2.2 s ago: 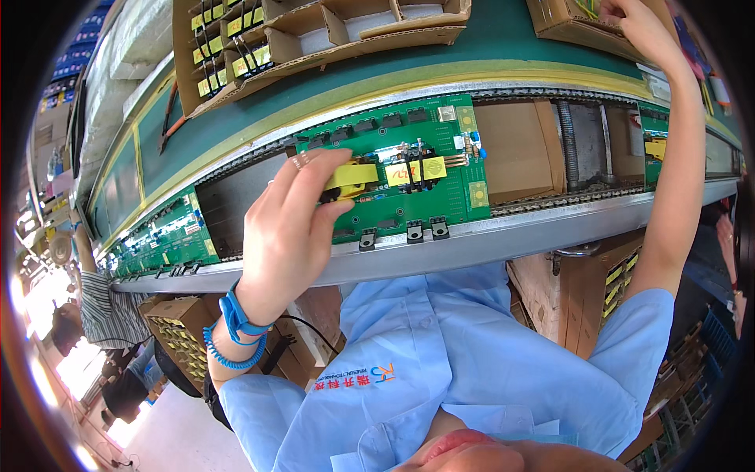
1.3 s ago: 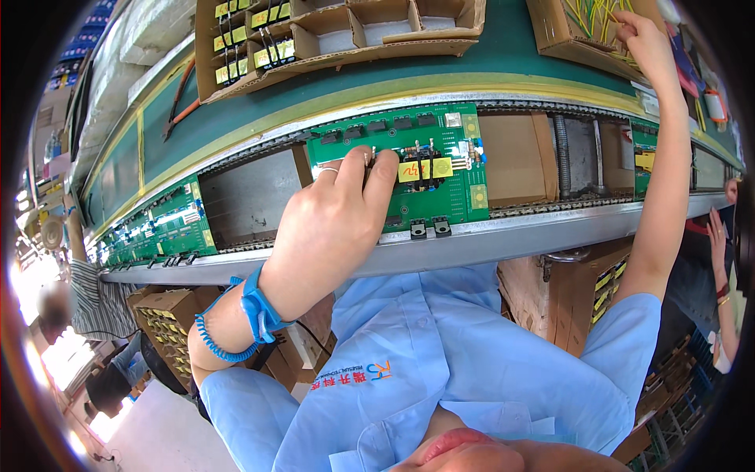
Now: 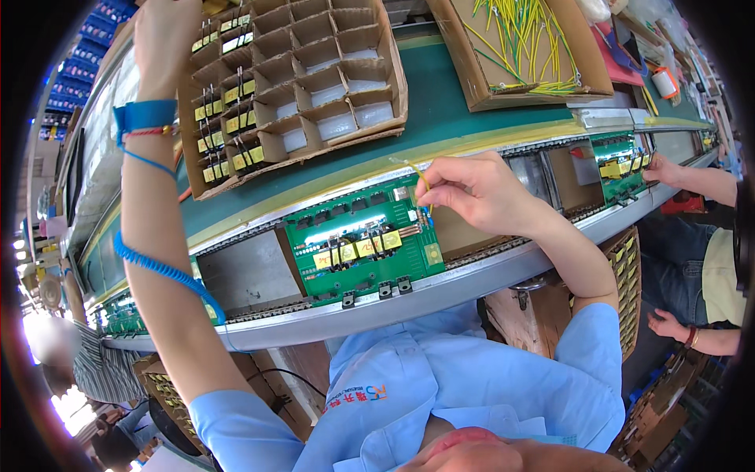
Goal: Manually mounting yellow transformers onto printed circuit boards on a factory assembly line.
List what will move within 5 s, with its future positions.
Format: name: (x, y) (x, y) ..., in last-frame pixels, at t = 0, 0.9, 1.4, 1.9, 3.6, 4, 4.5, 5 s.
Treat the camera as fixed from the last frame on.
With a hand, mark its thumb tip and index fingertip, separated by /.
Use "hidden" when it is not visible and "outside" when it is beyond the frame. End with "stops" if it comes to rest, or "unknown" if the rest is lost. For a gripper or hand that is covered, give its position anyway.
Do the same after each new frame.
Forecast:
green circuit board: (366, 243) (366, 243) (356, 248) (357, 248) (353, 251) (423, 236) (573, 174) (605, 171)
yellow transformer: hidden (114, 91) (274, 258) (287, 260) (307, 258) hidden hidden hidden
yellow-green wire with ring terminal: (419, 177) (370, 222) (358, 230) (358, 230) (358, 230) hidden hidden hidden
left hand: outside (113, 111)/(103, 72) (275, 272)/(261, 235) (285, 276)/(275, 239) (312, 277)/(318, 240) (391, 276)/(405, 200) (445, 267)/(466, 209) (186, 295)/(155, 291)
right hand: (428, 193)/(425, 189) (417, 224)/(404, 212) (398, 258)/(374, 190) (394, 263)/(376, 214) (397, 260)/(384, 209) (435, 331)/(402, 319) (558, 224)/(543, 209) (581, 184)/(574, 170)

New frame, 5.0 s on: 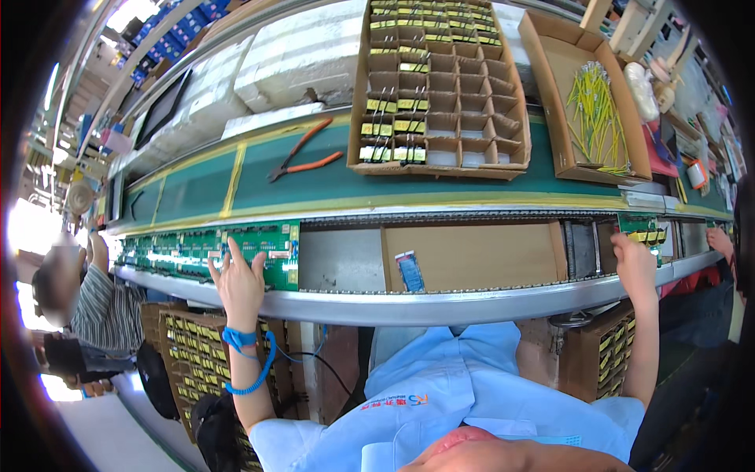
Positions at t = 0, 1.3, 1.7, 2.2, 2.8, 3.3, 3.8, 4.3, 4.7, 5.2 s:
green circuit board: (262, 254) (462, 257) stops
yellow transformer: hidden hidden (417, 34) (412, 58) (429, 244) (458, 246) stops
yellow transformer: hidden (477, 47) (480, 55) (482, 53) hidden hidden hidden hidden hidden (535, 194)
left hand: (259, 256)/(227, 238) (469, 39)/(456, 36) (420, 21)/(404, 15) (422, 77)/(410, 53) (422, 258)/(421, 227) (437, 259)/(457, 230) (447, 263)/(463, 238) (448, 267)/(464, 239) (462, 143)/(474, 111) (419, 10)/(405, 12)
right hand: (620, 249)/(616, 238) (480, 48)/(482, 44) (489, 58)/(478, 41) (486, 52)/(483, 48) (486, 49)/(488, 46) (485, 49)/(488, 45) (485, 48)/(487, 45) (487, 47)/(484, 42) (532, 46)/(531, 28) (542, 204)/(532, 176)

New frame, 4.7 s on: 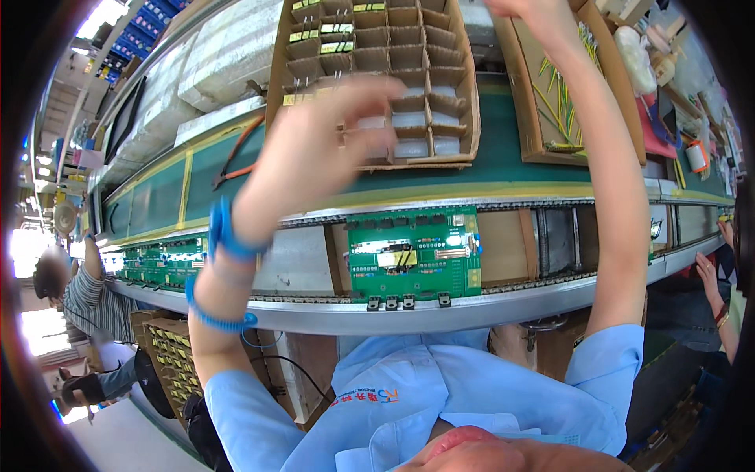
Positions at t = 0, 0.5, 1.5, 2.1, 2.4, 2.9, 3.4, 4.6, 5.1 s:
yellow transformer: hidden (486, 189) (445, 241) (433, 256) stops
yellow transformer: hidden hidden hidden (333, 246) (333, 243) (355, 254) hidden (356, 259) (355, 260)
left hand: (384, 134)/(398, 91) outside (285, 109)/(253, 52) (335, 261)/(336, 222) (330, 257)/(332, 223) (342, 269)/(350, 233) (355, 270)/(370, 241) (357, 274)/(362, 242) (349, 280)/(354, 246)
right hand: outside (495, 203)/(484, 166) (461, 250)/(448, 221) (449, 262)/(439, 252) (449, 265)/(434, 244) (582, 126)/(587, 119) (581, 130)/(581, 130) (488, 238)/(492, 233) (484, 239)/(487, 233)

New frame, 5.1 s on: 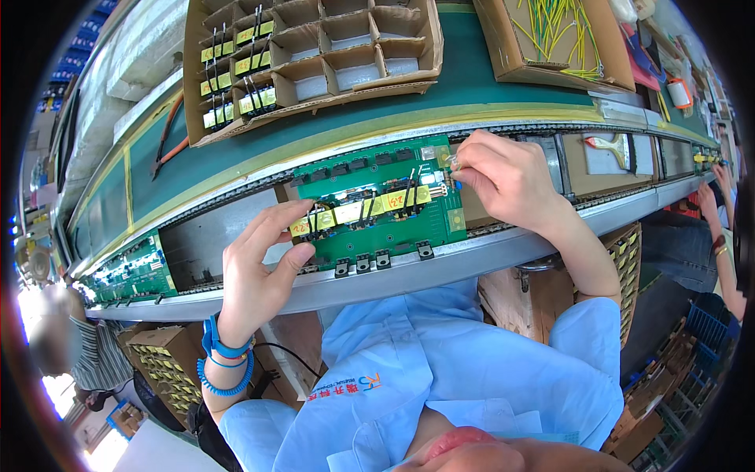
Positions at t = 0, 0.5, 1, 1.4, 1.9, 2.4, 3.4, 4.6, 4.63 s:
green circuit board: (380, 202) (385, 198) (530, 177) (590, 166) (618, 163) (624, 164) stops
green circuit board: (139, 269) (139, 269) (139, 269) (139, 269) (184, 256) (302, 220) (358, 206) stops
yellow transformer: hidden hidden hidden hidden hidden hidden outside (302, 211) (303, 211)
yellow transformer: hidden hidden hidden hidden hidden outside outside (516, 54) (519, 54)
yellow-green wire with ring terminal: (454, 165) (431, 183) hidden hidden hidden hidden hidden hidden hidden
left hand: (308, 247)/(307, 206) (310, 252)/(303, 193) (498, 226)/(509, 149) (208, 224)/(195, 193) (174, 257)/(152, 247) (316, 266)/(279, 222) outside (299, 232)/(295, 185) (299, 232)/(296, 185)
right hand: (461, 175)/(465, 167) (471, 190)/(479, 177) (491, 263)/(479, 236) (582, 225)/(562, 194) (612, 209)/(602, 184) (460, 47)/(447, 28) outside (565, 66)/(509, 27) (567, 67)/(514, 28)

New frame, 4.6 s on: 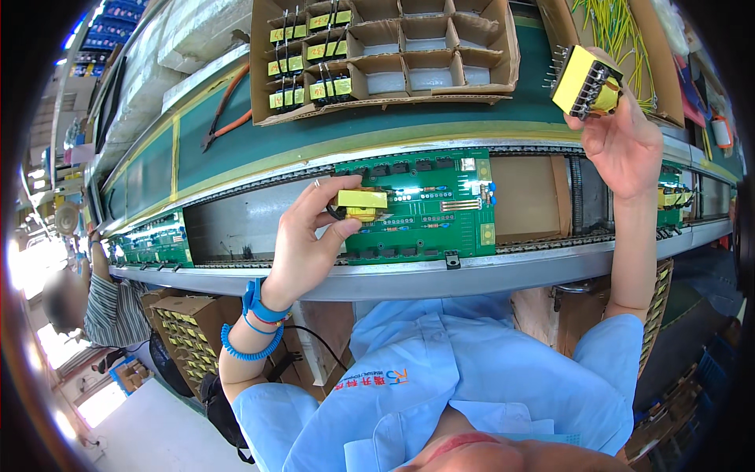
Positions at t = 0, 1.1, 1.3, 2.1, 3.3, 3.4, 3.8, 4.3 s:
yellow transformer: (361, 204) hidden hidden (396, 214) (400, 213) (397, 212) stops
yellow transformer: (586, 83) (570, 145) (554, 145) (465, 183) (434, 207) (430, 206) (427, 199) (426, 210)
left hand: (354, 225)/(356, 178) (385, 229)/(400, 194) (387, 233)/(402, 199) (386, 233)/(396, 166) (386, 228)/(399, 160) (387, 228)/(401, 159) (385, 220)/(395, 156) (379, 222)/(395, 162)
right hand: (628, 100)/(581, 52) (620, 157)/(541, 83) (592, 160)/(536, 86) (479, 210)/(465, 164) (457, 208)/(450, 201) (455, 207)/(448, 198) (456, 206)/(444, 186) (453, 217)/(449, 208)

